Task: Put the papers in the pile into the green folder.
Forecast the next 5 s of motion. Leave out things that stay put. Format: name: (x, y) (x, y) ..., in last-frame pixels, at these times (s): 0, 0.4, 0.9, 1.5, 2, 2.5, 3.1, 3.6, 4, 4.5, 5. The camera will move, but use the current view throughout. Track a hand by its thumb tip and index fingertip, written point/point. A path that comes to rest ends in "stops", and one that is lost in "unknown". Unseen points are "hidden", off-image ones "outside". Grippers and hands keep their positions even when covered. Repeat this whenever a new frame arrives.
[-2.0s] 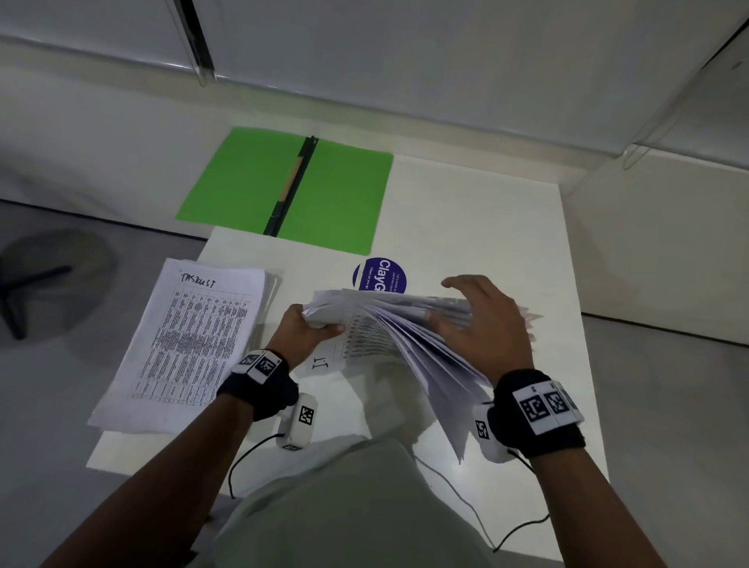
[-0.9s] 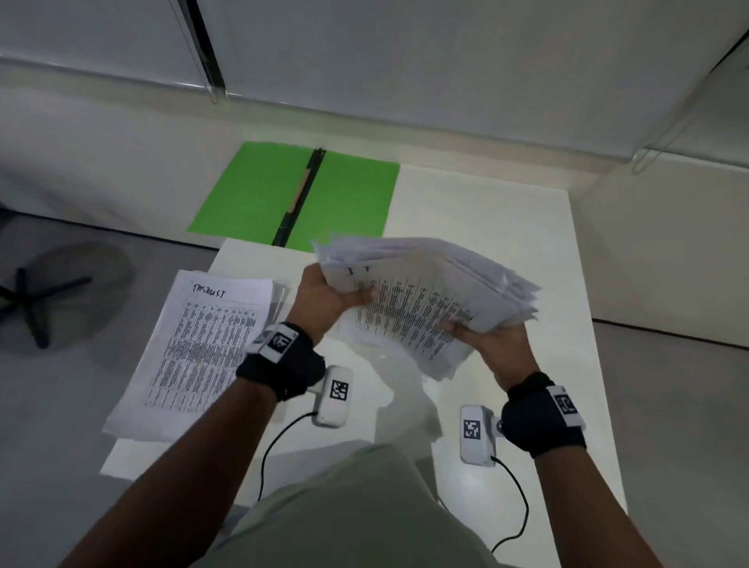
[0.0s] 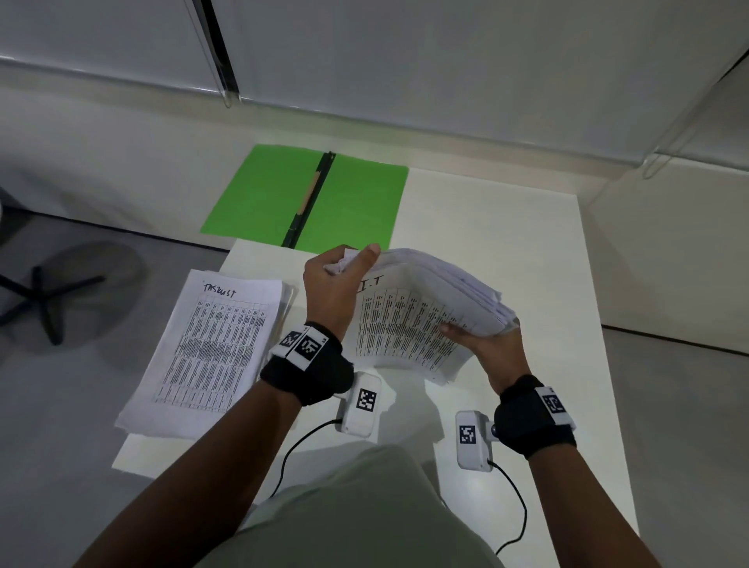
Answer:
paper stack marked "IT": (412, 314) (407, 310) (401, 315) (418, 315) (417, 328) (408, 322) (431, 273) (413, 331) (417, 335) (387, 349) (256, 325)
left hand: (375, 242)/(364, 270) (356, 243)/(358, 253) (377, 290)/(364, 270) (389, 327)/(377, 299) (381, 259)/(381, 238) (341, 285)/(342, 253) (369, 282)/(359, 257) (348, 329)/(346, 323) (359, 343)/(349, 325) (349, 294)/(340, 302) (223, 337)/(212, 345)
right hand: (442, 330)/(455, 299) (433, 320)/(446, 293) (444, 319)/(451, 297) (442, 341)/(454, 315) (456, 321)/(473, 323) (499, 335)/(501, 317) (503, 308)/(515, 297) (485, 367)/(484, 358) (490, 369)/(493, 357) (434, 347)/(467, 350) (272, 350)/(297, 365)

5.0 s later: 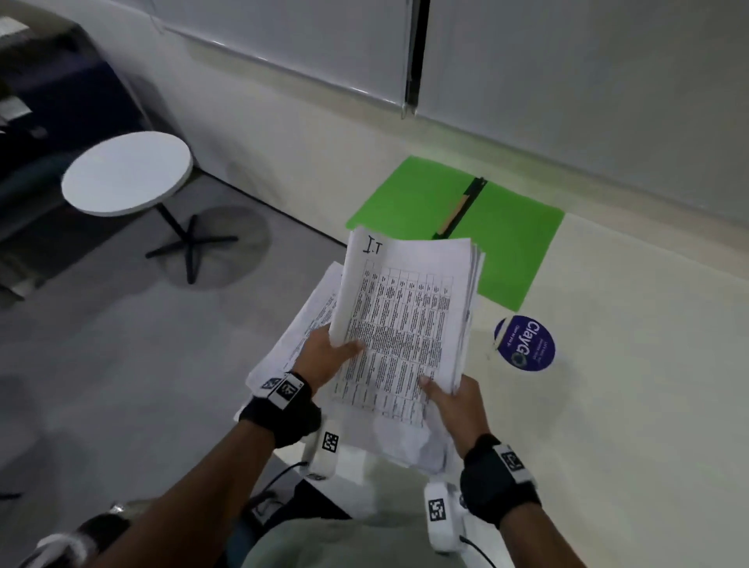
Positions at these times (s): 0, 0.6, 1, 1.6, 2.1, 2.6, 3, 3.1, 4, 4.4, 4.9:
paper stack marked "IT": (400, 340) (336, 330) (338, 335) (367, 271) (390, 307) (385, 293) (391, 286) (382, 282) (400, 338) (417, 333) (420, 324)
left hand: (368, 341)/(351, 343) (312, 328)/(293, 314) (313, 336)/(305, 340) (320, 292)/(320, 274) (361, 309)/(355, 284) (370, 251)/(362, 236) (376, 258)/(358, 256) (354, 253)/(329, 249) (356, 329)/(349, 316) (367, 327)/(360, 310) (373, 307)/(372, 290)
right hand: (416, 372)/(428, 393) (352, 363)/(377, 368) (351, 349)/(398, 350) (377, 322)/(391, 315) (412, 340)/(432, 321) (412, 298)/(442, 300) (413, 269)/(427, 260) (443, 285)/(464, 269) (473, 405)/(466, 395) (482, 400)/(482, 396) (470, 359)/(480, 355)

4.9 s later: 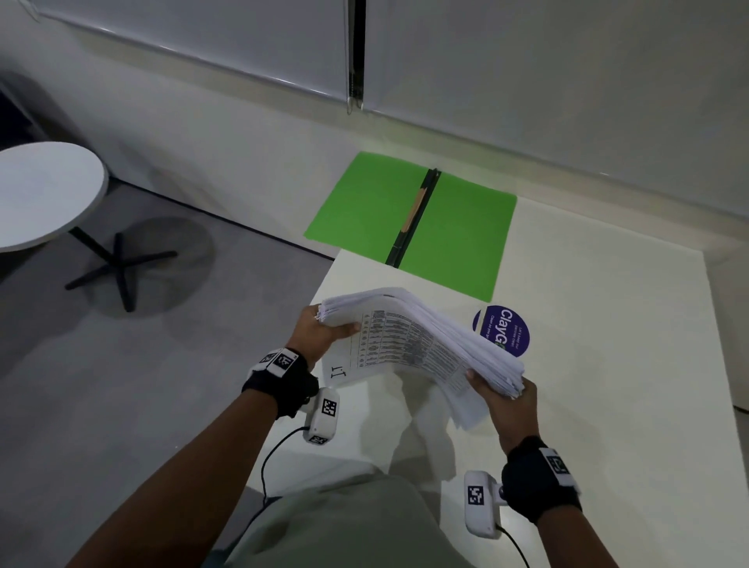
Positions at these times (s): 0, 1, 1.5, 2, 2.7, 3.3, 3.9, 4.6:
paper stack marked "IT": (415, 344) (477, 214) (466, 211) (461, 220) (457, 219) (459, 218) hidden hidden
green folder: (414, 220) (414, 220) (414, 220) (414, 220) (405, 223) (412, 187) (456, 186) (464, 222)
left hand: (360, 330)/(357, 312) (428, 184)/(387, 175) (433, 221)/(422, 219) (434, 229)/(413, 215) (324, 229)/(299, 223) (348, 190)/(352, 183) (474, 240)/(475, 233) (446, 275)/(419, 235)
right hand: (472, 373)/(477, 364) (499, 244)/(499, 258) (488, 224)/(497, 232) (477, 240)/(499, 248) (460, 260)/(486, 239) (416, 272)/(413, 242) (455, 246)/(447, 248) (493, 276)/(505, 254)

